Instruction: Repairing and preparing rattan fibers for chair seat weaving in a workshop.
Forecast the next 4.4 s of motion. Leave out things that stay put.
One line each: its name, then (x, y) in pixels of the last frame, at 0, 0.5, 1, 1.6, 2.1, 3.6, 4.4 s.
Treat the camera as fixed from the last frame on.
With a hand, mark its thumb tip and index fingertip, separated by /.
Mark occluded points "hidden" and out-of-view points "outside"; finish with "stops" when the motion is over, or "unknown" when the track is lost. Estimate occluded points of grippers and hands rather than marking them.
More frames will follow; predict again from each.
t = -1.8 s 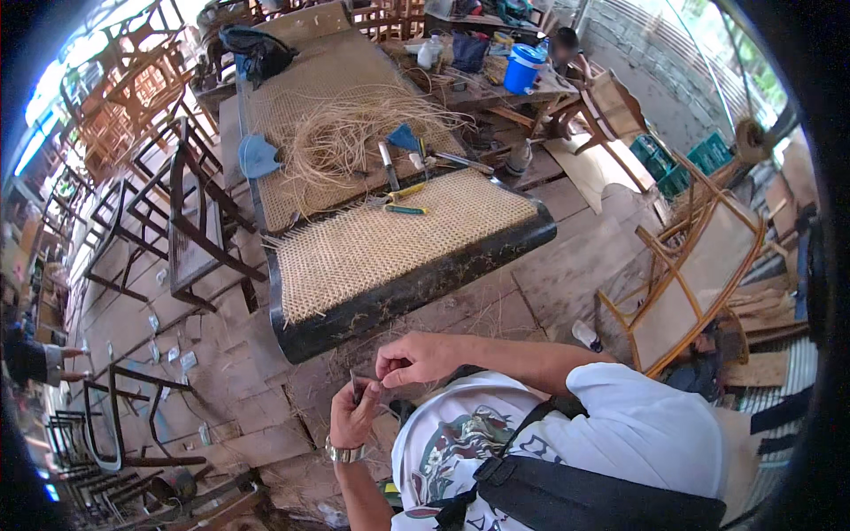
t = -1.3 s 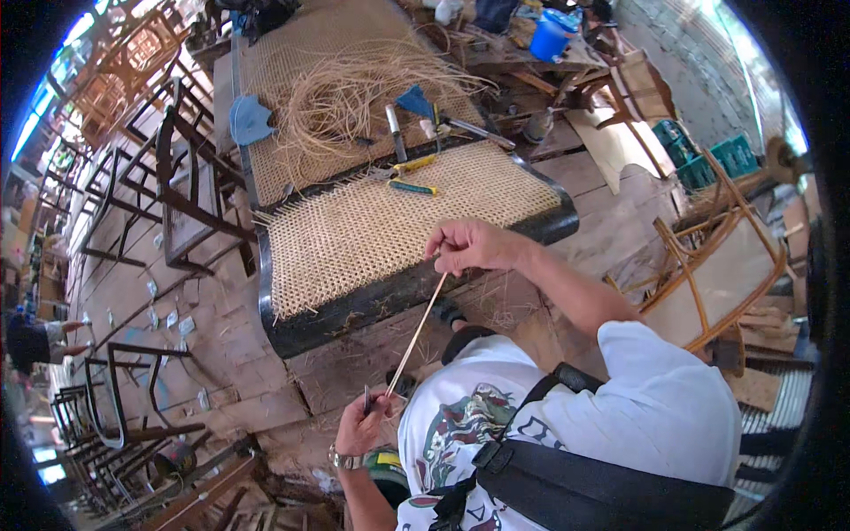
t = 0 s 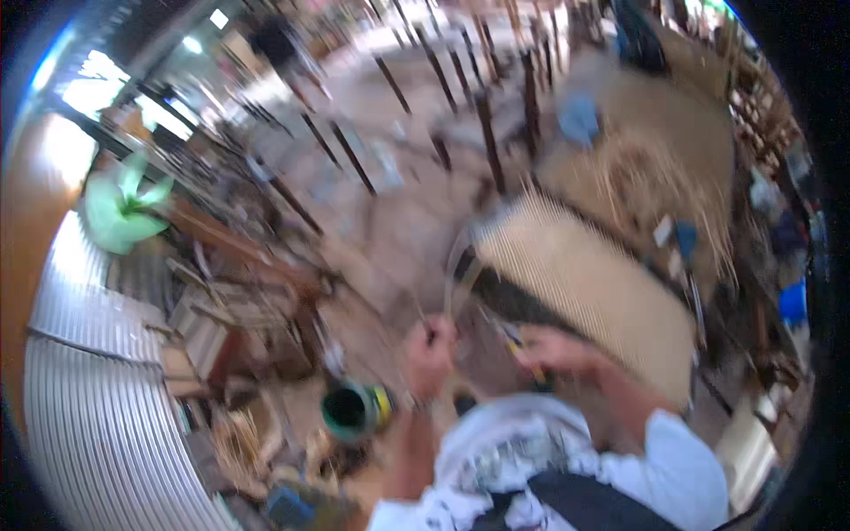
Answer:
pruning shears with yellow-green handles: (510, 339) (477, 373) (503, 404) (561, 374) (499, 380) (459, 333) (536, 378)
small metal knife: (428, 328) (422, 368) (441, 378) (465, 389) (412, 384) (329, 395) hidden
short rattan strip: (452, 272) (462, 332) (426, 381) (481, 384) (447, 369) (406, 383) hidden
left hand: (444, 325)/(451, 330) (440, 368)/(442, 374) (465, 410)/(495, 383) (449, 344)/(464, 361) (388, 330)/(401, 355) (338, 385)/(352, 402) (392, 293)/(376, 284)
right hand: (518, 362)/(506, 347) (479, 394)/(466, 371) (525, 408)/(489, 415) (573, 388)/(541, 366) (505, 361)/(478, 380) (453, 324)/(438, 335) (522, 368)/(520, 364)

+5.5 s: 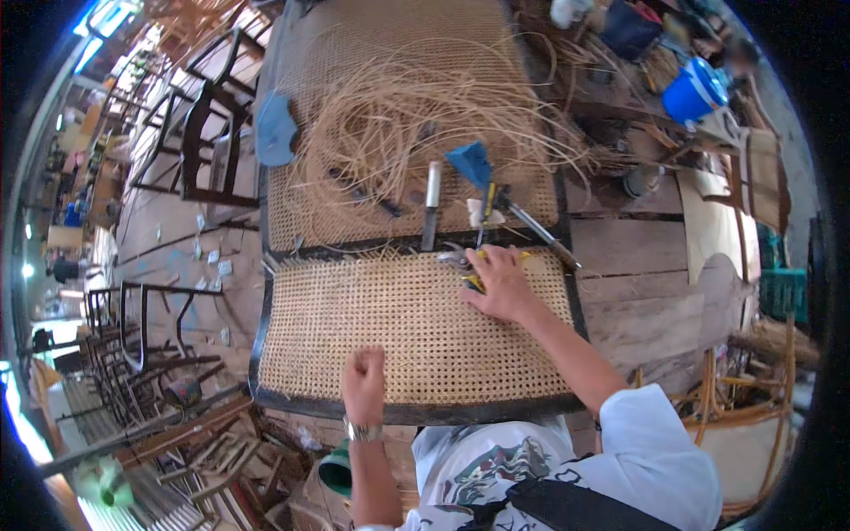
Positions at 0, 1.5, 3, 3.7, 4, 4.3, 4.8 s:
pruning shears with yellow-green handles: (471, 265) (480, 245) stops
small metal knife: hidden hidden (317, 238) (334, 171) (334, 174) (339, 178) (342, 183)
bundle of rattan fibers: (405, 126) (375, 60) (392, 132) (393, 132) (393, 133) (400, 135) (404, 140)
left hand: (377, 350)/(378, 358) (254, 40)/(260, 53) (334, 240)/(326, 221) (346, 152)/(343, 153) (350, 157)/(346, 152) (356, 166)/(352, 162) (359, 170)/(358, 172)
right hand: (464, 294)/(474, 252) (510, 288)/(514, 282) (367, 185)/(367, 187) (367, 191)/(364, 191) (367, 198)/(365, 198) (370, 206)/(368, 205) (377, 213)/(377, 211)

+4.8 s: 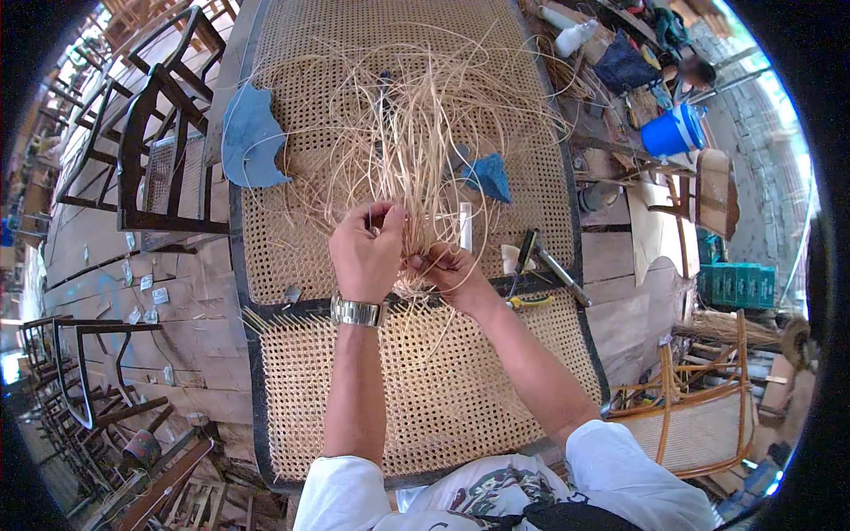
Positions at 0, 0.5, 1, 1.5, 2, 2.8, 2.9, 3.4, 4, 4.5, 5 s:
small metal knife: (369, 224) (369, 225) (360, 230) (360, 229) (358, 229) (362, 229) (363, 229) (380, 237) (337, 315) (342, 357) hidden
bundle of rattan fibers: (412, 162) (414, 164) (415, 167) (417, 170) (422, 169) (423, 170) (424, 170) (420, 168) (403, 152) (394, 163) (366, 132)
long rattan strip: hidden hidden hidden hidden hidden hidden hidden hidden (317, 237) (373, 291) (286, 323)
left hand: (398, 209)/(389, 209) (391, 213)/(386, 204) (403, 217)/(396, 217) (410, 222)/(401, 220) (411, 224)/(401, 221) (410, 224)/(406, 222) (412, 225)/(406, 219) (403, 217)/(393, 199) (330, 265)/(339, 262) (374, 338)/(380, 338) (231, 468)/(234, 475)
right hand: (413, 264)/(406, 258) (411, 268)/(402, 259) (414, 271)/(406, 261) (425, 266)/(417, 259) (424, 264)/(418, 258) (427, 263)/(418, 255) (427, 263)/(417, 255) (428, 260)/(418, 254) (407, 231)/(406, 228) (394, 240)/(391, 243) (386, 187)/(385, 169)

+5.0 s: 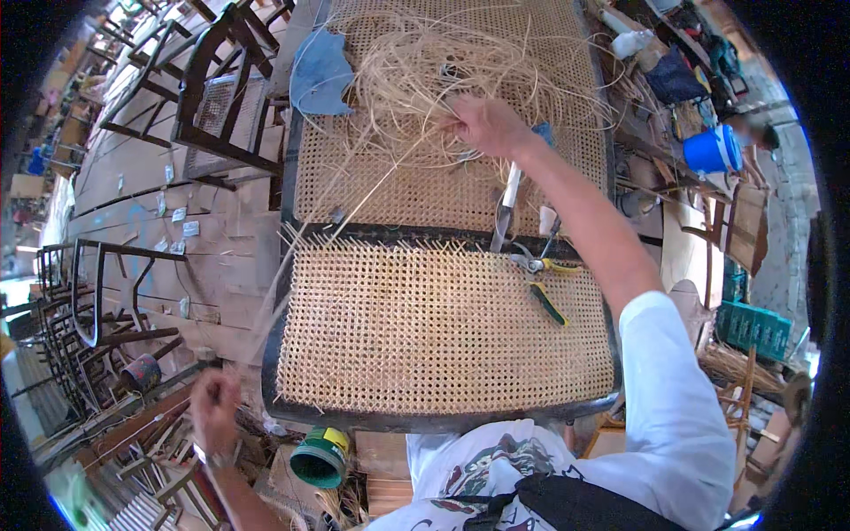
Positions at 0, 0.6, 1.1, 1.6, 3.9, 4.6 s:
bundle of rattan fibers: (432, 82) (466, 74) (479, 117) stops
long rattan strip: (325, 239) (397, 357) (455, 441) (482, 451) hidden (389, 507)
small folded blue cloth: (542, 134) (542, 134) (542, 134) hidden (577, 330) (403, 525)
left hand: (233, 376)/(234, 385) (355, 498)/(356, 500) (441, 466)/(440, 464) (404, 495)/(408, 494) (326, 478)/(338, 475) (394, 530)/(406, 529)
right hand: (443, 130)/(444, 115) (476, 93)/(483, 85) (473, 437)/(449, 427) (582, 382)/(582, 383) (606, 326)/(574, 319) outside

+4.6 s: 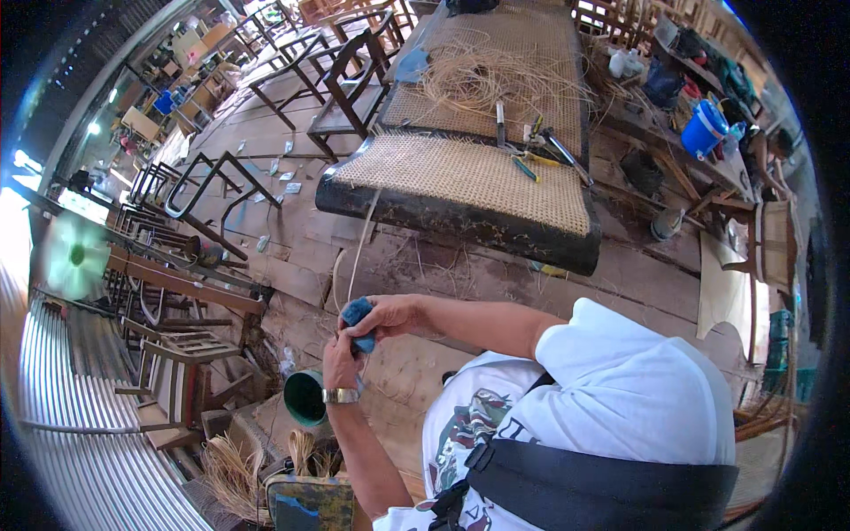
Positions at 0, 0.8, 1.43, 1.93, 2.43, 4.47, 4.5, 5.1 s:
long rattan strip: (359, 252) (356, 311) (355, 352) (394, 293) hidden (355, 289) (352, 301) (379, 328)
small folded blue cloth: (357, 323) (379, 160) (397, 299) (387, 219) (394, 358) (523, 102) stops
left hand: (346, 323)/(358, 341) (383, 513)/(392, 509) (301, 408)/(307, 418) (343, 497)/(348, 502) (345, 348)/(352, 348) (343, 319)/(339, 300) (339, 327)/(335, 309) (311, 421)/(304, 420)
right hand: (349, 328)/(339, 326) (382, 136)/(364, 163) (404, 305)/(394, 298) (373, 233)/(358, 221) (378, 369)/(380, 366) (384, 276)/(371, 283) (382, 281)/(370, 286) (398, 298)/(403, 298)

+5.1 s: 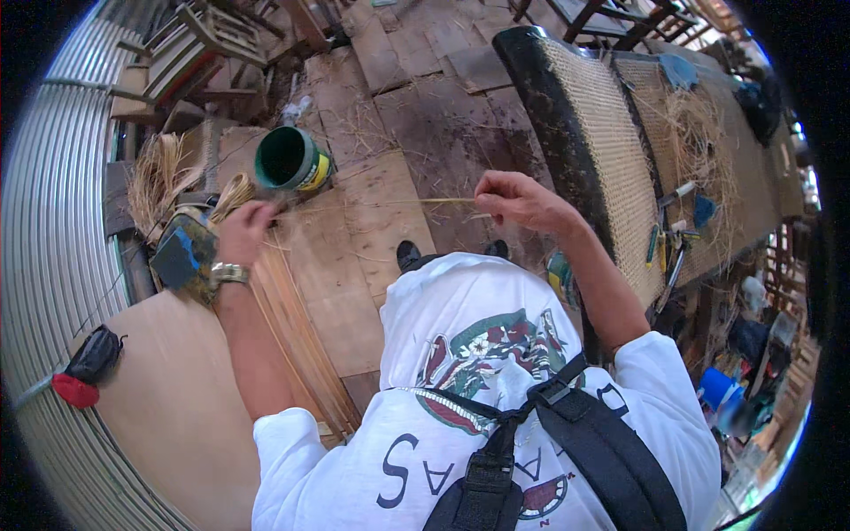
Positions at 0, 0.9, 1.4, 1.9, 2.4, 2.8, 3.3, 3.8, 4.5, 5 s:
small metal knife: hidden hidden (228, 204) (218, 216) (235, 238) (227, 199) (347, 262) (353, 228) (487, 249) (429, 211)
long rattan strip: (425, 200) (445, 203) (413, 218) (395, 220) (409, 206) (419, 217) (447, 175) (447, 221) (512, 256) (462, 166)
left hand: (269, 213)/(263, 205) (361, 161)/(367, 165) (252, 183)/(253, 189) (238, 192)/(241, 200) (230, 193)/(235, 195) (249, 179)/(252, 185) (369, 197)/(380, 215) (368, 183)/(370, 192) (504, 264)/(508, 263) (460, 215)/(461, 213)
right hand: (476, 204)/(478, 207) (505, 230)/(505, 234) (535, 249)/(535, 251) (536, 248)/(538, 250) (656, 255)/(657, 257) (667, 296)/(669, 298) (512, 224)/(507, 228) (521, 258)/(521, 262) (523, 255)/(525, 254) (484, 226)/(478, 213)

